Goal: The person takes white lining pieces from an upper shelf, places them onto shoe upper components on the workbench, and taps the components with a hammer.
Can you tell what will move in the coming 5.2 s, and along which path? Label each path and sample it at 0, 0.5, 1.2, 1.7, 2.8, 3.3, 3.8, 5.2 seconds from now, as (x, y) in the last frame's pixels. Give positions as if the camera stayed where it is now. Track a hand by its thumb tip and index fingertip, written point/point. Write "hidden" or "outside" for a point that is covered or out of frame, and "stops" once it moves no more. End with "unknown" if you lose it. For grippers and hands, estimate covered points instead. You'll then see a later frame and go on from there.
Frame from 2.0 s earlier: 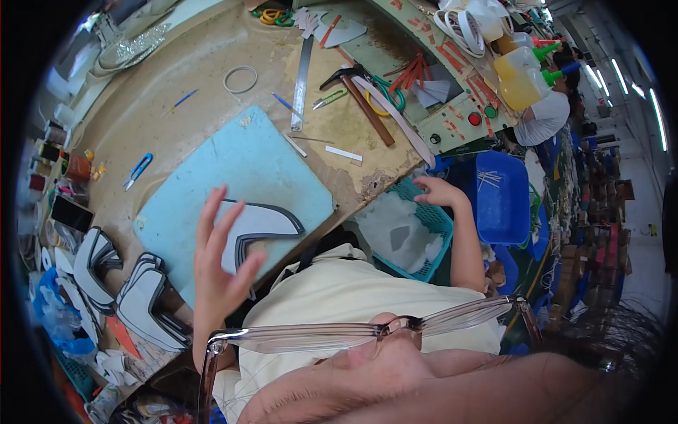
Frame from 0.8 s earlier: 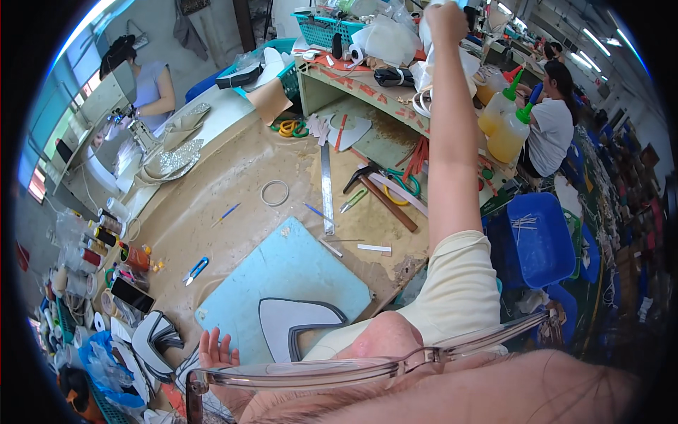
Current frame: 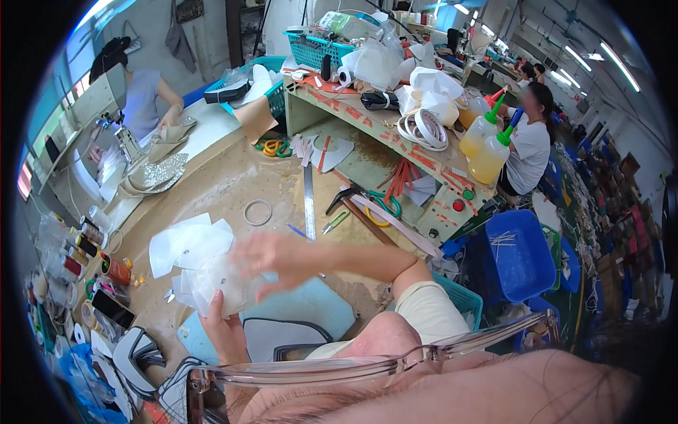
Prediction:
bunch of white lining pieces: (203, 265) (215, 285) (210, 249) stops
bunch of white lining pieces: hidden hidden (289, 75) (223, 270) (242, 271) stops
white lining piece: hidden hidden hidden (256, 236) (254, 291) (276, 333) (269, 336) (175, 394)
white lining piece: hidden hidden hidden hidden (196, 302) (219, 298) (219, 298) (261, 344)
left hand: (215, 293)/(209, 277) (217, 308)/(206, 294) (185, 275)/(158, 270) (213, 271)/(209, 264) (182, 312)/(180, 306) (267, 350)/(255, 337) (254, 365)/(242, 353) (252, 358)/(244, 351)
right hand: (260, 292)/(241, 275) (405, 67)/(413, 64) (354, 72)/(337, 68) (289, 222)/(276, 217) (261, 293)/(264, 298) (282, 326)/(290, 327) (282, 327)/(289, 323) (262, 333)/(269, 330)

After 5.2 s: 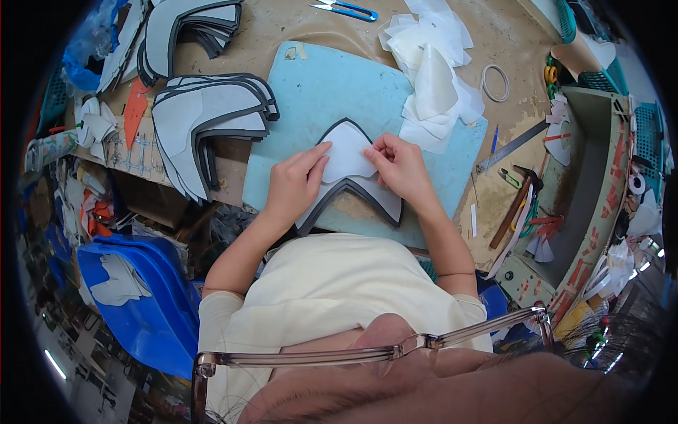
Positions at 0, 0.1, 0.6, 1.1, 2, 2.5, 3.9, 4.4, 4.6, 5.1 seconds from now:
wooden-handled claw hammer: (515, 204) (515, 204) (515, 204) (515, 204) (515, 204) (515, 204) (515, 204) (515, 204) (515, 204) (519, 186)
stack of grey black-edged shoe uppers: (199, 119) (199, 119) (199, 119) (199, 119) (199, 119) (199, 119) (212, 123) (351, 138) (332, 144) (319, 148)
grey black-edged shoe upper: (347, 161) (347, 161) (305, 156) (193, 111) (193, 111) (193, 111) hidden hidden hidden hidden
white lining piece: (346, 155) (347, 154) (292, 145) (183, 110) (183, 110) (183, 110) hidden hidden hidden hidden
white lining piece: hidden hidden hidden (393, 106) (356, 155) (335, 147) hidden hidden hidden hidden
left hand: (326, 160)/(329, 145) (322, 161)/(327, 145) (265, 146)/(268, 137) (159, 119)/(137, 106) (370, 173)/(368, 134) (323, 153)/(310, 125) (216, 158)/(237, 130) (327, 164)/(331, 128) (325, 176)/(333, 130) (321, 141)/(287, 134)
right hand: (366, 153)/(373, 158) (368, 153)/(375, 155) (438, 108)/(451, 111) (422, 119)/(424, 118) (370, 189)/(369, 166) (360, 147)/(365, 154) (251, 148)/(245, 68) (404, 164)/(406, 101) (391, 151)/(393, 87) (511, 189)/(520, 190)

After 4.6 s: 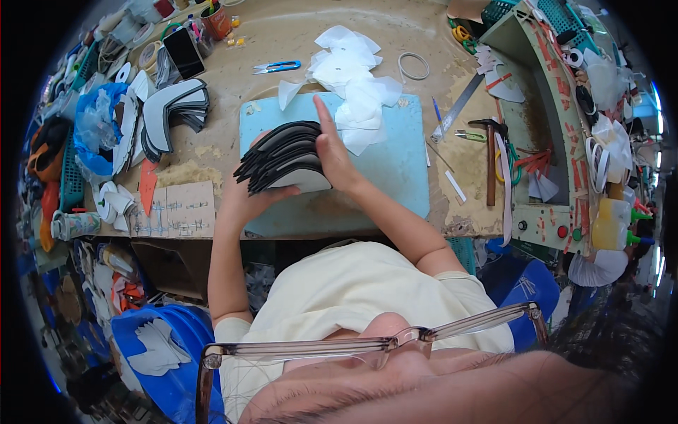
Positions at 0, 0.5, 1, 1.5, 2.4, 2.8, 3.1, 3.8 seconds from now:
wooden-handled claw hammer: (490, 156) (485, 140) (384, 163) (311, 102) (318, 162) (347, 125) (350, 141) (481, 164)
stack of grey black-edged shoe uppers: (286, 159) (288, 175) (301, 160) (301, 160) (301, 160) (301, 160) (301, 160) (305, 164)
left hand: (294, 190)/(287, 152) (284, 166)/(264, 177) (294, 219)/(288, 195) (296, 225)/(285, 201) (301, 218)/(294, 195) (295, 222)/(288, 199) (294, 219)/(286, 194) (306, 219)/(282, 172)
right hand: (320, 140)/(312, 102) (480, 147)/(490, 144) (384, 179)/(394, 174) (338, 114)/(347, 104) (347, 161)/(356, 148) (383, 118)/(396, 108) (392, 134)/(402, 132) (362, 151)/(355, 163)

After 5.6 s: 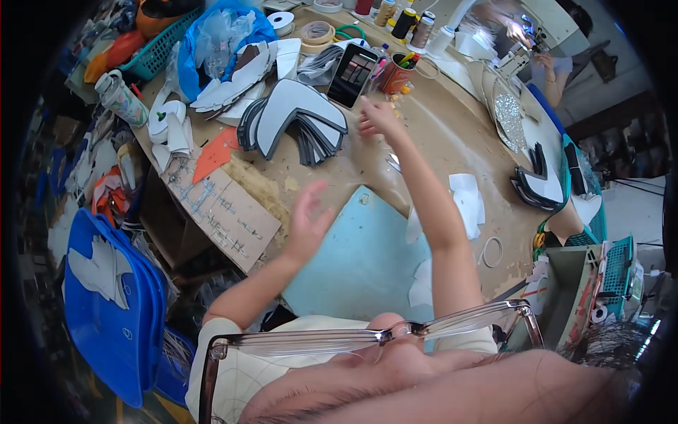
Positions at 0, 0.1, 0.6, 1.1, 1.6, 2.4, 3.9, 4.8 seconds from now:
stack of grey black-edged shoe uppers: (295, 114) (284, 116) (310, 152) (484, 301) (499, 337) (377, 302) stops
grey black-edged shoe upper: hidden hidden (262, 165) (311, 136) (303, 136) (298, 226) stops
white lining piece: (413, 226) (413, 226) (413, 226) (413, 226) (413, 226) (413, 226) (374, 291) (284, 210)
left hand: (331, 217)/(326, 195) (292, 156)/(288, 149) (313, 209)/(314, 191) (284, 135)/(276, 128) (294, 145)/(283, 125) (349, 306)/(353, 272) (362, 304)/(368, 297) (350, 312)/(370, 268)
right hand: (370, 99)/(367, 112) (323, 94)/(329, 114) (368, 141)/(361, 137) (522, 318)/(512, 292) (531, 345)/(528, 317) (401, 296)/(413, 287) (386, 283)/(392, 283) (455, 275)/(461, 261)

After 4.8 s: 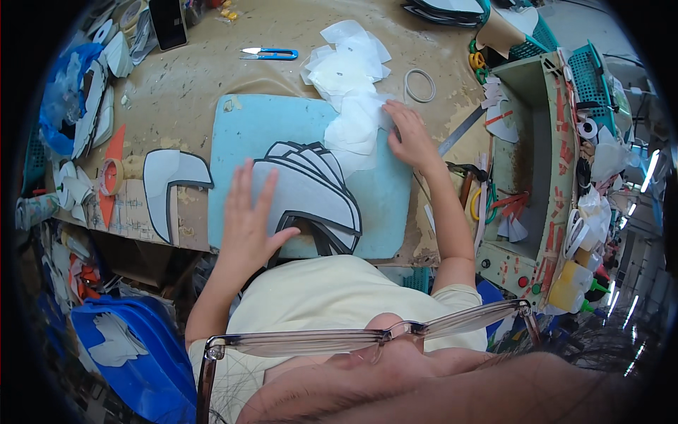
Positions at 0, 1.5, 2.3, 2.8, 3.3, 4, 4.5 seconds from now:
bunch of white lining pieces: (356, 127) (356, 124) (394, 105) (394, 148) (404, 138) (451, 142) (448, 140)
left hand: (276, 222)/(259, 166) (273, 145)/(279, 134) (228, 84)/(215, 68) (399, 115)/(391, 125) (409, 102)/(403, 106) (386, 116)/(391, 105) (323, 98)/(316, 86)
right hand: (390, 129)/(387, 111) (369, 98)/(365, 89) (440, 117)/(427, 122) (442, 166)/(445, 158) (448, 142)/(434, 137) (466, 151)/(454, 155) (480, 158)/(473, 162)

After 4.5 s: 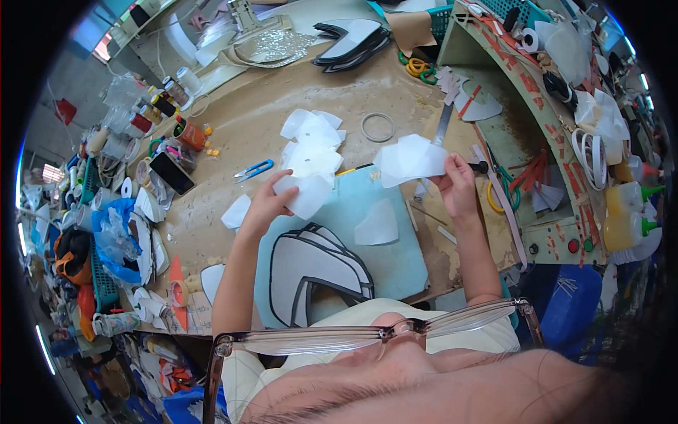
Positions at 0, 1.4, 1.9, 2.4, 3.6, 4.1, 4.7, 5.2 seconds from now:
grey black-edged shoe upper: hidden hidden hidden hidden (312, 268) (312, 268) (241, 287) (212, 294)
white lining piece: (236, 212) (236, 212) (236, 212) (236, 212) (226, 254) (296, 263) (227, 285) (207, 292)
white lining piece: (376, 224) (376, 224) (376, 224) (376, 224) (376, 224) (376, 224) (376, 224) (345, 281)
white lining piece: hidden (373, 172) (280, 184) (305, 274) (206, 288) (206, 288) hidden hidden
white lining piece: hidden hidden (379, 132) (365, 128) stops
left hand: (297, 189)/(292, 181) (367, 192)/(370, 175) (255, 188)/(260, 185) (289, 291)/(288, 268) (241, 272)/(230, 254) (296, 278)/(274, 259) (223, 300)/(224, 296) (318, 295)/(314, 278)
right hand: (449, 156)/(445, 164) (366, 192)/(372, 185) (394, 140)/(401, 142) (327, 265)/(332, 268) (254, 256)/(249, 249) (327, 253)/(337, 257) (350, 261)/(354, 253) (357, 272)/(335, 266)

